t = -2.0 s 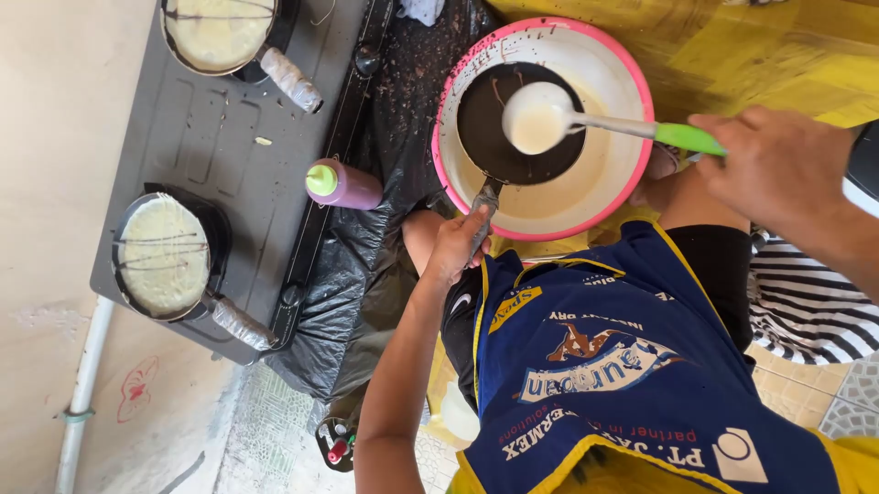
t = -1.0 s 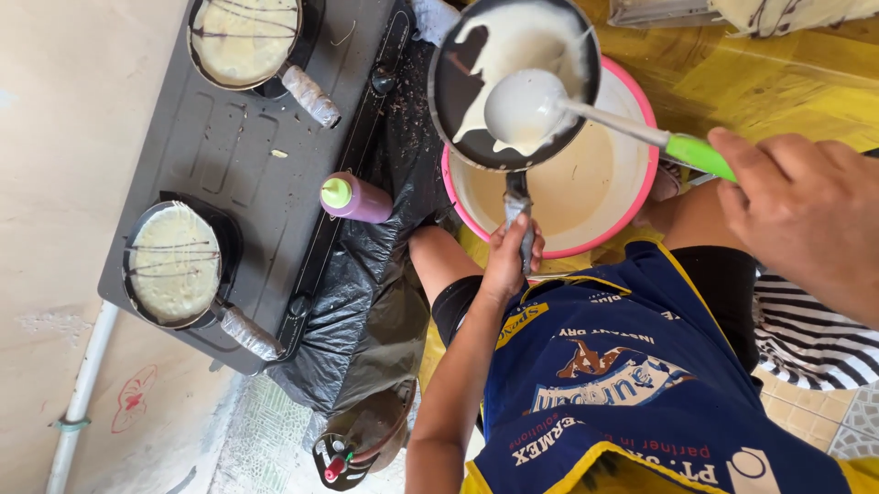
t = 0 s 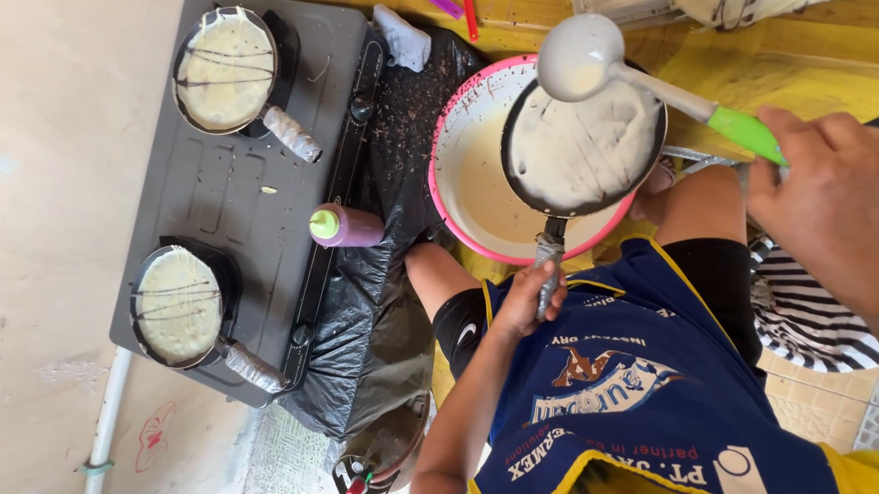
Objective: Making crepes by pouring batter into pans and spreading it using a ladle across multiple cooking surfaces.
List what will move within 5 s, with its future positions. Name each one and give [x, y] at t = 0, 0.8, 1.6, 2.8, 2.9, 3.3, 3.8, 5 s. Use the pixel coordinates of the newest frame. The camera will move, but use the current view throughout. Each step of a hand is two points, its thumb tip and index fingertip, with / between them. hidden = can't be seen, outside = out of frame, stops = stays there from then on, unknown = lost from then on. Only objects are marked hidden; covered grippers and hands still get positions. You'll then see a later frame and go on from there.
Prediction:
small black frying pan with wrapped handle: [582, 145] [581, 111] [507, 155] [483, 134] [487, 124] [491, 120] [489, 139] [471, 198]
small black frying pan with wrapped handle: [227, 71] [227, 71] [227, 71] [227, 71] [227, 71] [227, 71] [227, 71] [147, 69]
ladle with green handle: [666, 93] [654, 104] [647, 137] [654, 141] [656, 147] [649, 155] [589, 207] hidden
left hand: [550, 262]/[562, 282] [545, 244]/[548, 260] [488, 255]/[490, 278] [454, 251]/[434, 264] [455, 249]/[433, 258] [456, 243]/[430, 251] [465, 243]/[449, 257] [486, 260]/[500, 281]
right hand: [771, 158]/[773, 110] [765, 166]/[769, 122] [736, 173]/[736, 152] [743, 173]/[709, 190] [745, 179]/[710, 193] [738, 179]/[704, 193] [636, 218]/[650, 211] [271, 112]/[279, 128]

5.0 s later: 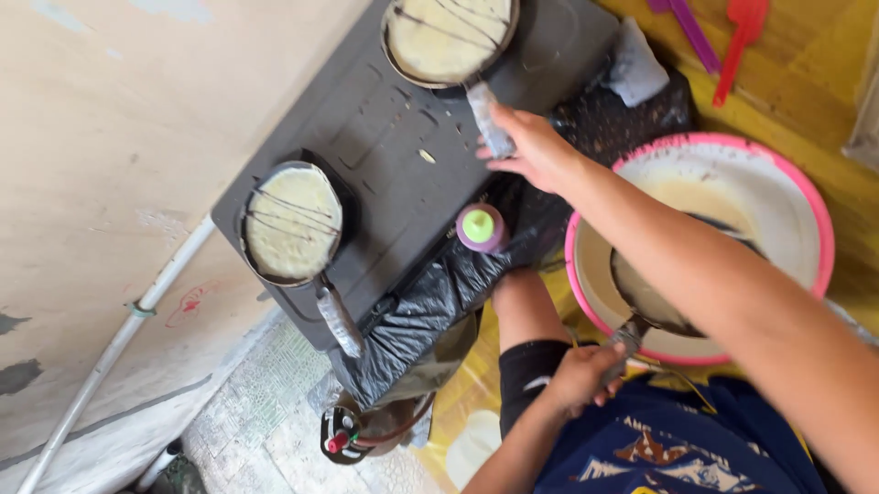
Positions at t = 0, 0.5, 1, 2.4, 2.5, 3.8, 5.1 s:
small black frying pan with wrapped handle: [659, 291] [449, 30] [477, 15] [503, 76] stops
small black frying pan with wrapped handle: [449, 33] outside outside [385, 336] [380, 343] outside [778, 320]
ladle with green handle: hidden [794, 370] [794, 370] [794, 370] [794, 370] [794, 370] [780, 311]
purple squeeze bottle with green cap: [482, 229] [482, 229] [482, 229] [482, 229] [502, 234] outside [544, 254]
left hand: [618, 345]/[621, 371] [486, 121]/[508, 133] [473, 109]/[494, 115] [462, 424]/[460, 421] [459, 420]/[455, 422] [688, 391]/[670, 405] [622, 355]/[606, 364]
right hand: [497, 109]/[481, 121] [791, 83]/[729, 82] outside [501, 294]/[526, 207] [493, 274]/[521, 207] [873, 404]/outside [843, 347]/[849, 357]

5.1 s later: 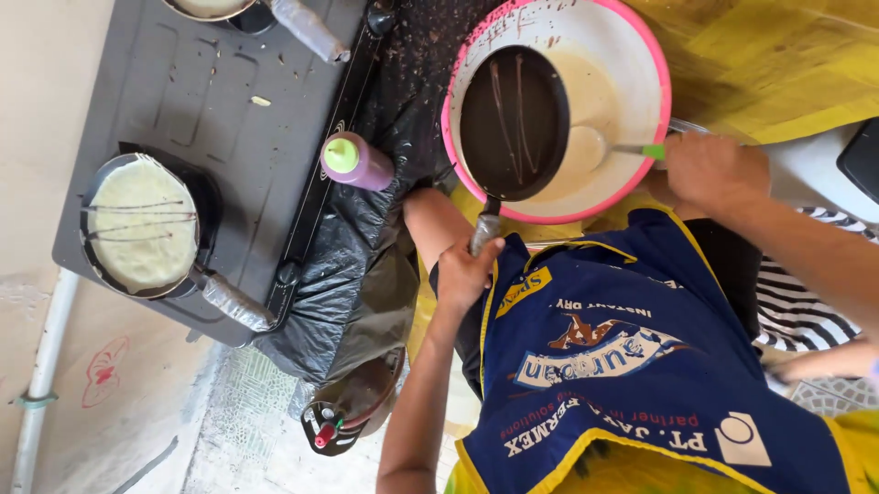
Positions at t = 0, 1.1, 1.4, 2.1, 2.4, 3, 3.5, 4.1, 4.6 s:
small black frying pan with wrapped handle: [514, 125] [494, 92] [504, 108] [568, 61] [587, 110] [618, 74] [621, 38] [586, 64] [569, 95]
ladle with green handle: [625, 148] [638, 55] [624, 46] [645, 69] [646, 101] [700, 22] [698, 45] [614, 171] [623, 192]
left hand: [498, 243]/[490, 258] [466, 185]/[470, 209] [493, 233]/[502, 239] [510, 157]/[516, 185] [539, 187]/[527, 216] [584, 241]/[580, 235] [556, 202]/[554, 207] [477, 187]/[456, 198] [484, 196]/[473, 204]
right hand: [682, 162]/[691, 169] [744, 105]/[753, 59] [738, 99]/[739, 51] [757, 131]/[761, 76] [746, 146]/[752, 122] [813, 107]/[819, 48] [816, 121]/[839, 70] [663, 203]/[647, 178] [649, 211]/[640, 192]

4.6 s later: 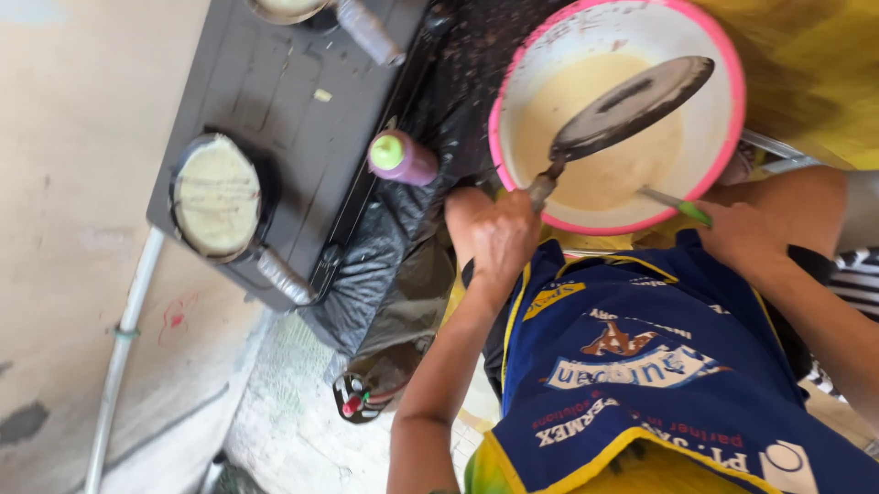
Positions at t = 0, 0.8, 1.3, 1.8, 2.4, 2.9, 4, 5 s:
small black frying pan with wrapped handle: [632, 108] [571, 146] [300, 98] [166, 227] [211, 204] stops
small black frying pan with wrapped handle: [217, 198] [217, 198] [128, 173] [559, 36] outside outside [237, 291] [627, 161]
purple squeeze bottle with green cap: [402, 158] [402, 158] [402, 158] [402, 158] [402, 158] [402, 158] [402, 158] [742, 181]
left hand: [531, 200]/[519, 207] [508, 228]/[505, 214] [330, 238]/[348, 235] [250, 267]/[262, 256] [398, 278]/[460, 273] [444, 260]/[495, 259] [395, 352]/[385, 346] [589, 276]/[578, 286]
right hand: [705, 229]/[698, 208] [292, 294]/[323, 273] [198, 257]/[196, 281] [685, 126]/[687, 155] outside outside [395, 202]/[422, 120] [706, 207]/[733, 149]

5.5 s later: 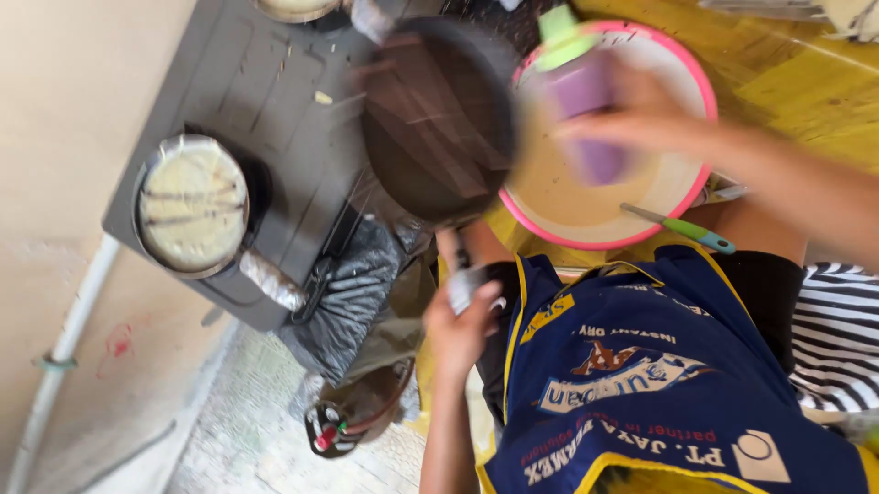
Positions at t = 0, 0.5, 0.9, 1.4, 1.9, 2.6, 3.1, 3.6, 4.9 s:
small black frying pan with wrapped handle: [435, 123] [374, 146] [556, 137] [562, 115] [598, 104] [565, 82] [653, 112] [681, 116] [733, 44]
ladle with green handle: [677, 226] [677, 226] [669, 187] [720, 150] [697, 116] [698, 100] [730, 95] [801, 65] [800, 81]
purple squeeze bottle with green cap: [582, 99] [456, 147] [381, 176] stops
left hand: [489, 287]/[482, 285] [469, 343]/[460, 321] [531, 250]/[523, 269] [513, 215]/[491, 222] [534, 186]/[537, 216] [565, 232]/[565, 237] [583, 176]/[581, 208] [604, 259]/[598, 258] [633, 231]/[623, 229]
right hand: [574, 137]/[577, 71] [459, 206]/[474, 144] [680, 204]/[704, 206] [816, 179]/[811, 141] [804, 148]/[790, 123] [825, 160]/[812, 114] [836, 157]/[835, 108] outside outside

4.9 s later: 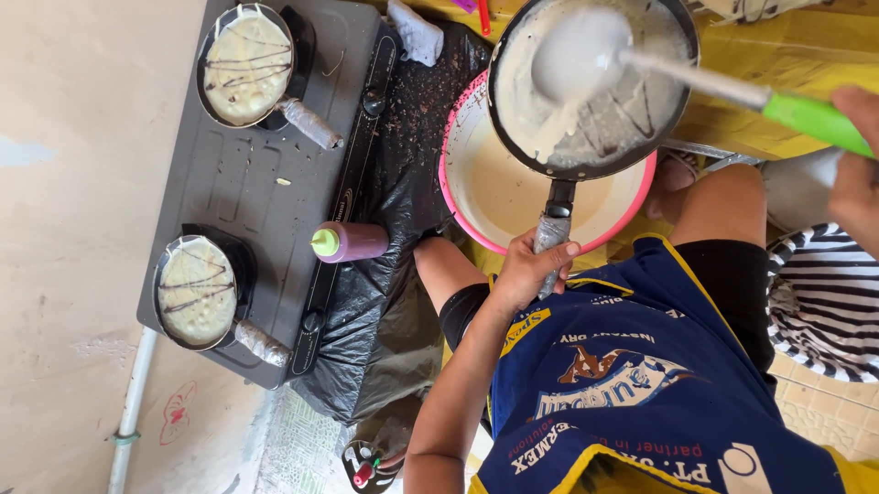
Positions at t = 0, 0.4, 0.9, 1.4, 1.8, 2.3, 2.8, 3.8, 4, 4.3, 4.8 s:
small black frying pan with wrapped handle: [247, 67] [247, 67] [247, 67] [247, 67] [247, 67] [184, 27] outside outside outside outside [318, 238]
small black frying pan with wrapped handle: [593, 82] [580, 146] [544, 148] [557, 139] [524, 147] [496, 177] [226, 32] [255, 13] stops
ladle with green handle: [700, 81] [682, 104] [678, 113] [629, 207] [632, 209] [640, 206] [649, 204] stops
left hand: [575, 248]/[569, 246] [542, 253]/[537, 269] [522, 250]/[509, 265] [490, 247]/[487, 254] [494, 247]/[485, 254] [525, 256]/[521, 275] [323, 117]/[346, 126] [467, 235]/[513, 249] [473, 229]/[515, 239] [543, 212]/[565, 213] [490, 291]/[474, 278]
right hand: [857, 142]/[849, 90] [772, 155]/[774, 110] [759, 164]/[760, 125] [672, 223]/[661, 216] [664, 230]/[653, 210] [320, 92]/[331, 106] [481, 22]/[461, 44] outside outside outside [471, 237]/[471, 248]

